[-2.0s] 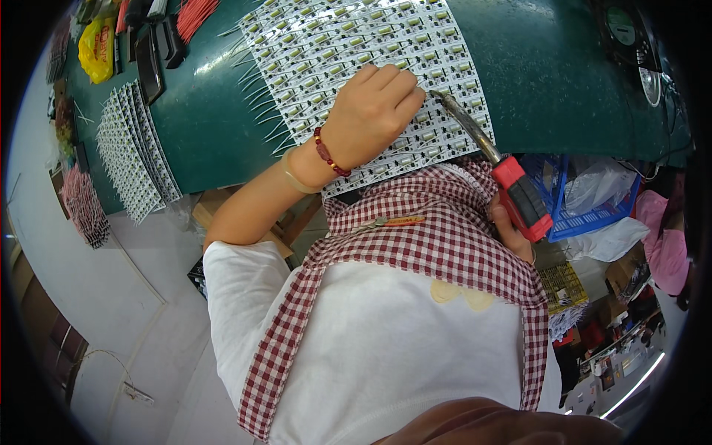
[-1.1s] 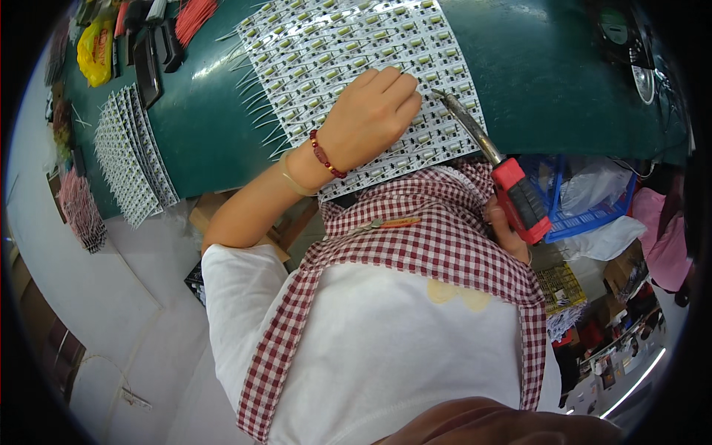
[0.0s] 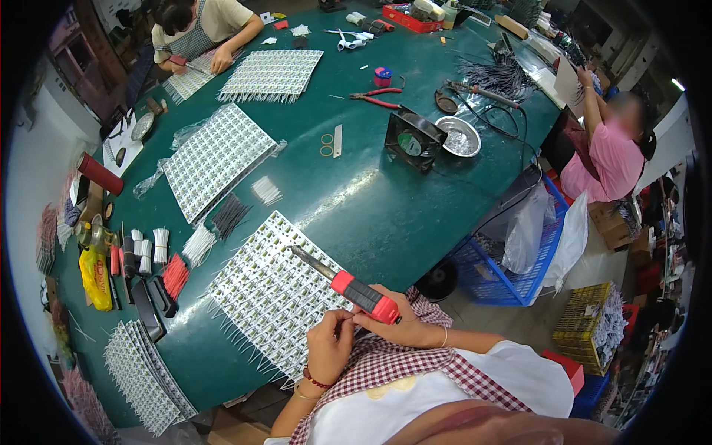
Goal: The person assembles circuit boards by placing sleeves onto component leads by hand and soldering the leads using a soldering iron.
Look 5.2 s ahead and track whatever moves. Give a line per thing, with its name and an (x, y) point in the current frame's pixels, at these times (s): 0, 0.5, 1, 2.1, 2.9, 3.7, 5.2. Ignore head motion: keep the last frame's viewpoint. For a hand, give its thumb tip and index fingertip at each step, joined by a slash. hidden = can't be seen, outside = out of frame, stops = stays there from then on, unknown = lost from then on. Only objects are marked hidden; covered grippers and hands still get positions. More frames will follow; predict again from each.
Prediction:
red soldering gun: (360, 295) (356, 294) (360, 302) (442, 306) (448, 308) (444, 313) (443, 306)
left hand: (350, 320)/(349, 316) (348, 324)/(346, 323) (352, 331)/(349, 330) (329, 320)/(336, 309) (327, 315)/(335, 306) stops
right hand: (354, 322)/(354, 294) (353, 321)/(352, 293) (357, 329)/(355, 307) (433, 326)/(434, 330) (432, 339)/(434, 336) (428, 340)/(430, 334) (427, 332)/(426, 327)

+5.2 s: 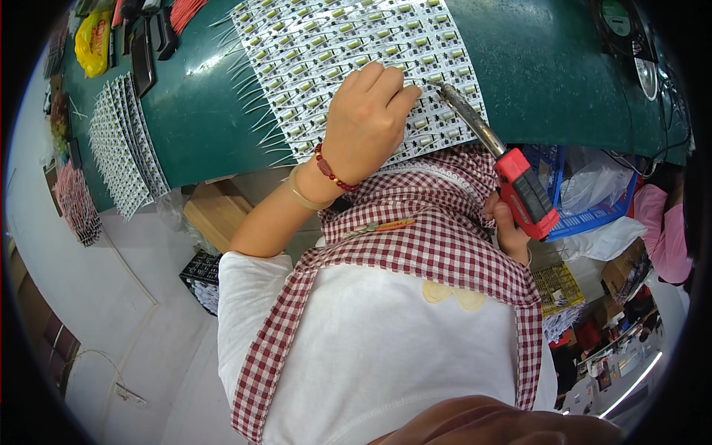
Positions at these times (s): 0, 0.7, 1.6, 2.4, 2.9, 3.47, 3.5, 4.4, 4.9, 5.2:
red soldering gun: (524, 191) (533, 202) (525, 208) (524, 211) (521, 215) (517, 216) (518, 216) (515, 218) (516, 217) (531, 219)
left hand: (401, 100)/(415, 92) (399, 114)/(419, 105) (406, 118)/(422, 109) (406, 117)/(422, 107) (405, 118)/(424, 112) stops
right hand: (490, 204)/(489, 195) (503, 215)/(495, 212) (490, 218)/(489, 210) (491, 221)/(490, 213) (488, 225)/(490, 219) (483, 227)/(488, 218) (483, 227)/(488, 218) (480, 222)/(486, 216) (481, 220)/(486, 213) (499, 231)/(494, 218)

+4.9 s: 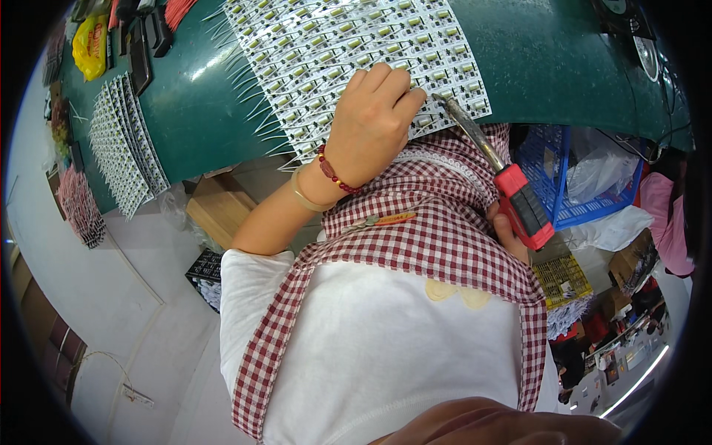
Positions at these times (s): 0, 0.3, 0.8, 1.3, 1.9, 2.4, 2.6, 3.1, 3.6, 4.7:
red soldering gun: (522, 205) (538, 205) (579, 183) (622, 130) (632, 92) (649, 81) (628, 28) outside outside outside
small bunch of short white wires: hidden hidden hidden hidden hidden outside outside outside outside (498, 8)
right hand: (487, 208)/(491, 202) (505, 219)/(499, 205) (566, 199)/(552, 161) (615, 148)/(590, 107) (626, 108)/(596, 69) (641, 92)/(617, 54) (608, 30)/(585, 12) outside outside (510, 11)/(519, 5)

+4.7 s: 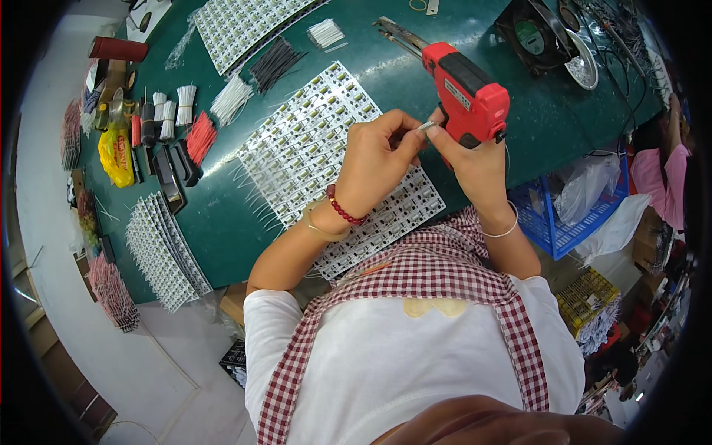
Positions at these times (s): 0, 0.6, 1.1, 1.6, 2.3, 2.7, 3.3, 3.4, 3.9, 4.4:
red soldering gun: (463, 91) (456, 94) (458, 95) (449, 98) (462, 88) (457, 91) (463, 90) (465, 87) (469, 78) (419, 71)
small bunch of short white wires: (424, 127) (423, 128) (419, 132) (416, 135) (420, 136) (417, 134) (414, 137) (412, 135) (347, 98) (326, 76)
left hand: (420, 133)/(419, 135) (417, 134)/(418, 132) (415, 137)/(414, 134) (407, 140)/(409, 139) (413, 142)/(415, 137) (409, 139)/(413, 136) (403, 140)/(405, 135) (400, 139)/(401, 134) (337, 103)/(339, 98) (309, 87)/(321, 75)
right hand: (431, 128)/(438, 117) (428, 132)/(436, 118) (428, 135)/(433, 123) (423, 137)/(430, 126) (435, 123)/(436, 103) (424, 140)/(433, 103) (429, 132)/(434, 106) (432, 126)/(435, 105) (449, 109)/(442, 92) (408, 93)/(407, 94)

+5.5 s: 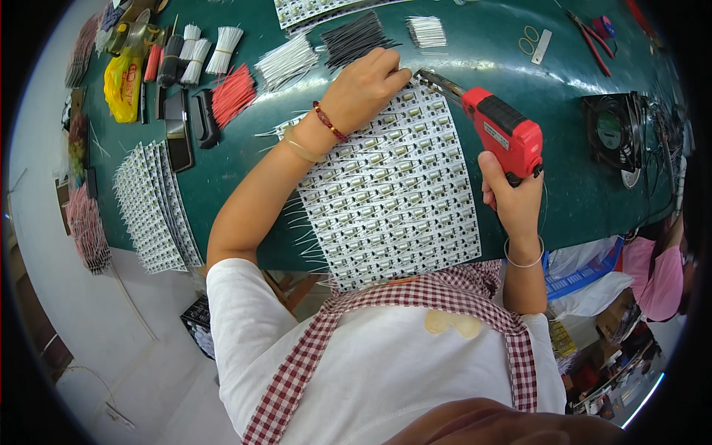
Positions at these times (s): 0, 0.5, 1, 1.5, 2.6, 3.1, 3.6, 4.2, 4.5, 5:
red soldering gun: (502, 129) (513, 127) (509, 132) (508, 133) (516, 133) (508, 133) (520, 134) (527, 139) (516, 144) (510, 147)
small bunch of short white wires: (408, 73) (411, 73) (410, 78) (410, 78) (412, 79) (408, 78) (409, 78) (396, 82) (409, 90) (412, 86)
left hand: (393, 82)/(407, 75) (394, 84)/(406, 78) (397, 93)/(410, 84) (398, 95)/(410, 85) (398, 96)/(409, 87) (396, 94)/(406, 87) (397, 96)/(408, 88) (377, 97)/(394, 86) (394, 104)/(412, 96) (393, 100)/(411, 94)
right hand: (477, 155)/(484, 171) (491, 154)/(488, 143) (489, 156)/(488, 152) (486, 157)/(490, 170) (492, 158)/(495, 168) (485, 158)/(489, 171) (497, 158)/(501, 167) (505, 162)/(506, 173) (496, 164)/(499, 178) (489, 171)/(493, 184)

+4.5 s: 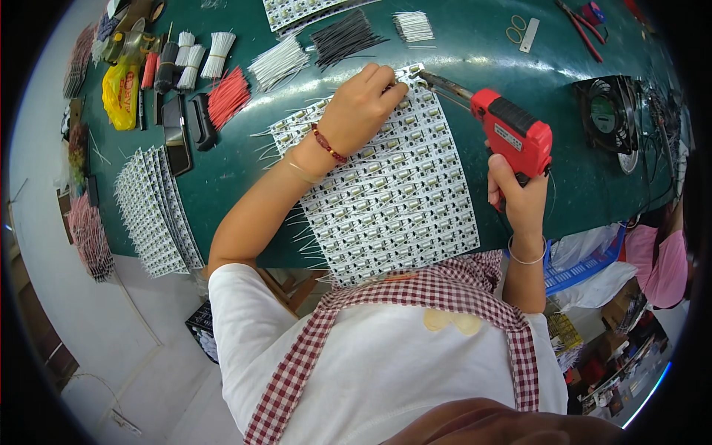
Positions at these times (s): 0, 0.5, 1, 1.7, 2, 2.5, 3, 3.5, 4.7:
red soldering gun: (510, 130) (504, 134) (515, 135) (506, 140) (510, 141) (519, 138) (531, 138) (527, 139) (486, 170)
small bunch of short white wires: (400, 82) (404, 78) hidden hidden hidden hidden hidden (403, 134) (458, 195)
left hand: (387, 97)/(404, 88) (385, 92)/(402, 86) (385, 92)/(402, 85) (396, 103)/(407, 92) (397, 104)/(406, 93) (397, 103)/(406, 92) (381, 108)/(392, 97) (394, 135)/(399, 132) (452, 196)/(446, 196)
right hand: (490, 152)/(494, 165) (484, 158)/(489, 172) (491, 159)/(497, 168) (485, 165)/(491, 174) (488, 165)/(491, 174) (494, 163)/(497, 165) (513, 159)/(504, 159) (495, 168)/(498, 150) (460, 201)/(480, 171)

